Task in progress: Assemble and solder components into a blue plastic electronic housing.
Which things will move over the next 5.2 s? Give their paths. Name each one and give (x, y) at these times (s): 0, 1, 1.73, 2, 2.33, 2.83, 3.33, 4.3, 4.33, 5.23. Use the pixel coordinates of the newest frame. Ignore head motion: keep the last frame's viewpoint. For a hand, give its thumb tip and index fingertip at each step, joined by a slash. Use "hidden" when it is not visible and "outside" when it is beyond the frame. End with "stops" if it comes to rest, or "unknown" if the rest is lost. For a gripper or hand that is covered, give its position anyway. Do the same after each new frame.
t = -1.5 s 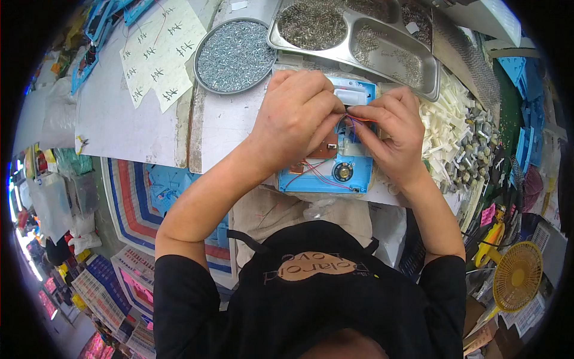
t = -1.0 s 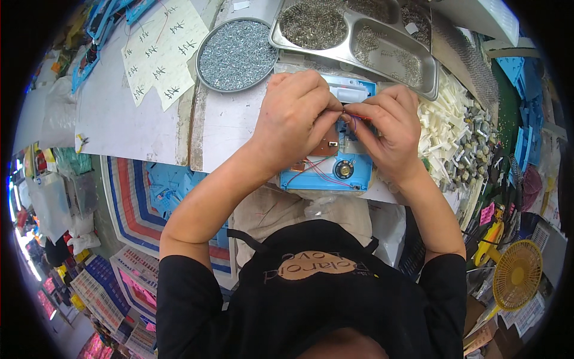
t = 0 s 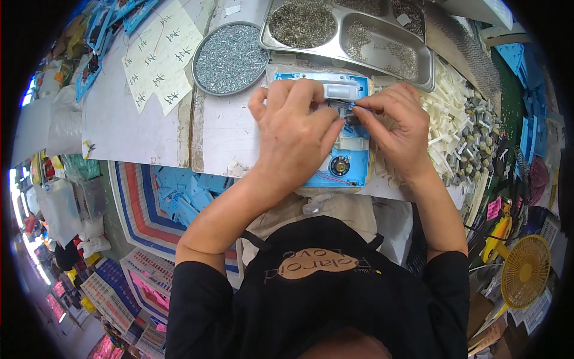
black-handled soldering iron: hidden hidden (522, 183) (517, 213) (433, 180) (415, 164) (417, 165) (415, 172) stops
left hand: (336, 126)/(330, 119) (339, 113)/(347, 106) (346, 120)/(349, 115) (342, 120)/(343, 114) (342, 119)/(343, 114) (342, 122)/(344, 116) (343, 121)/(345, 115) (347, 130)/(348, 123) stops
right hand: (357, 113)/(361, 107) (357, 119)/(363, 112) (523, 199)/(522, 193) (521, 229)/(523, 221) (431, 190)/(445, 174) (403, 166)/(416, 152) (406, 166)/(419, 152) (404, 177)/(418, 161) (404, 177)/(418, 161) (401, 174)/(414, 160)

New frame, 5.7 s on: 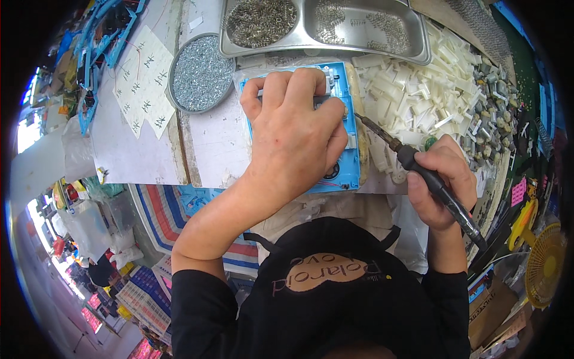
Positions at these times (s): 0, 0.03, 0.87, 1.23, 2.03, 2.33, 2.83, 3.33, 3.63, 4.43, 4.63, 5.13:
black-handled soldering iron: (419, 165) (419, 165) (446, 161) (437, 159) (439, 152) (421, 118) (348, 83) (376, 95) (405, 150) (372, 151) (370, 151) (381, 152)
thin red and blue wires: hidden hidden (288, 116) hidden hidden hidden (310, 100) (299, 106) (293, 110) stops
left hand: (334, 124)/(331, 117) (335, 124)/(331, 117) (226, 135)/(207, 98) (294, 130)/(304, 115) (288, 134)/(297, 127) (301, 107)/(301, 96) (310, 110)/(315, 103) (301, 106)/(295, 105) (302, 109)/(293, 109) (299, 108)/(289, 108) stops
right hand: (406, 171)/(421, 153) (406, 171)/(421, 153) (437, 168)/(450, 150) (427, 165)/(441, 147) (426, 161)/(442, 137) (390, 135)/(407, 92) (321, 103)/(310, 52) (339, 109)/(340, 63) (387, 157)/(401, 129) (358, 159)/(360, 138) (356, 158)/(357, 141) (368, 160)/(368, 139)

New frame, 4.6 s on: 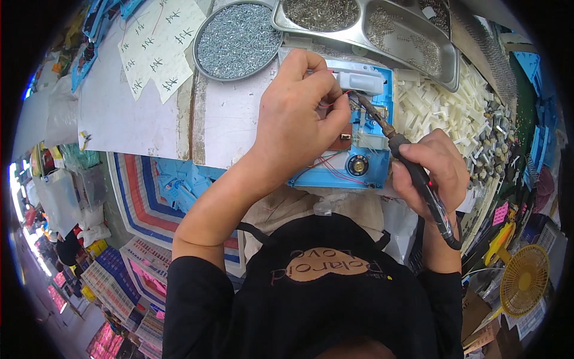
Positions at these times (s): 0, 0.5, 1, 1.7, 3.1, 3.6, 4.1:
black-handled soldering iron: (407, 155) (414, 159) (414, 157) (413, 155) (409, 151) (412, 154) (423, 162)

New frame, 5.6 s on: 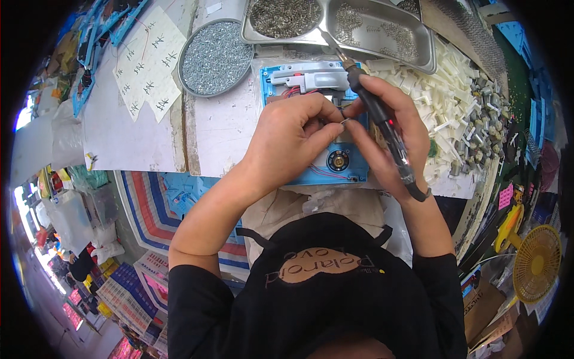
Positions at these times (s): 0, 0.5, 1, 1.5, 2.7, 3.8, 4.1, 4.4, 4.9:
black-handled soldering iron: (374, 105) (438, 182) (408, 183) (413, 185) (407, 185) (414, 188) (409, 187) stops
left hand: (335, 129)/(332, 122) (327, 148)/(332, 142) (328, 153)/(329, 146) (326, 153)/(331, 145) (324, 153)/(333, 146) (323, 155)/(334, 147) (323, 156)/(337, 149) (321, 160)/(339, 149) (320, 161)/(338, 149)
right hand: (353, 124)/(359, 82) (430, 195)/(435, 168) (402, 192)/(400, 174) (407, 194)/(406, 173) (400, 193)/(398, 174) (408, 198)/(409, 178) (405, 196)/(406, 176) (404, 194)/(402, 175) (402, 192)/(402, 175)

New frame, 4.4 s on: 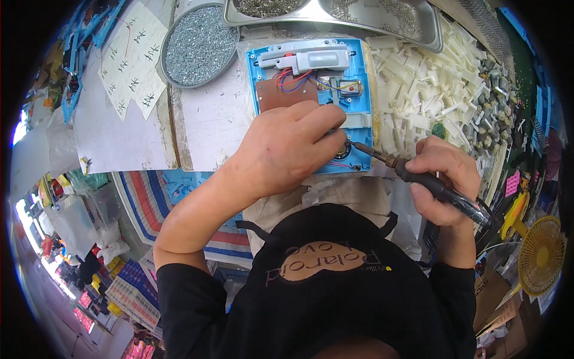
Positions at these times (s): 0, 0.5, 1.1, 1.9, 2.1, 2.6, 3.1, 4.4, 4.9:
black-handled soldering iron: (418, 175) (417, 174) (450, 183) (529, 211) (546, 196) hidden hidden hidden hidden
left hand: (321, 148)/(340, 135) (319, 149)/(339, 135) (324, 146)/(339, 135) (324, 154)/(333, 141) (324, 157)/(328, 139) (270, 135)/(262, 120) (313, 108)/(318, 92) (320, 88)/(327, 72) (331, 73)/(338, 45)
right hand: (412, 185)/(411, 164) (411, 183)/(410, 164) (445, 194)/(450, 170) (531, 205)/(535, 193) (549, 202)/(551, 196) (504, 165)/(502, 144) (356, 89)/(377, 84) (496, 53)/(502, 59) unknown

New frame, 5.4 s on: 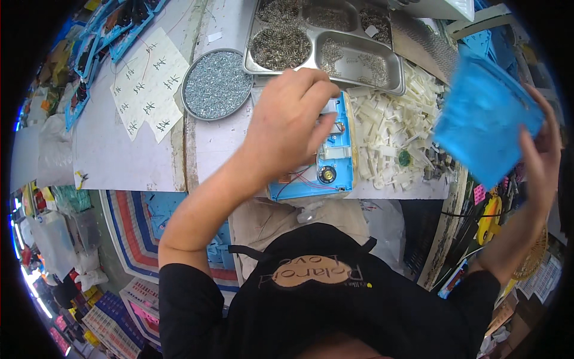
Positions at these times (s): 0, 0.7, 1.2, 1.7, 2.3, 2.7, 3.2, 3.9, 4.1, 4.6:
blue plastic housing cover: hidden (310, 125) (310, 139) (304, 142) (308, 140) (312, 138) (305, 141) stops
left hand: (333, 128)/(340, 94) (296, 148)/(266, 106) (293, 153)/(259, 107) (286, 164)/(255, 125) (280, 199)/(264, 134) (260, 176)/(259, 131) (215, 96)/(211, 95) (245, 125)/(242, 129) (251, 129)/(250, 133) (275, 112)/(266, 112)

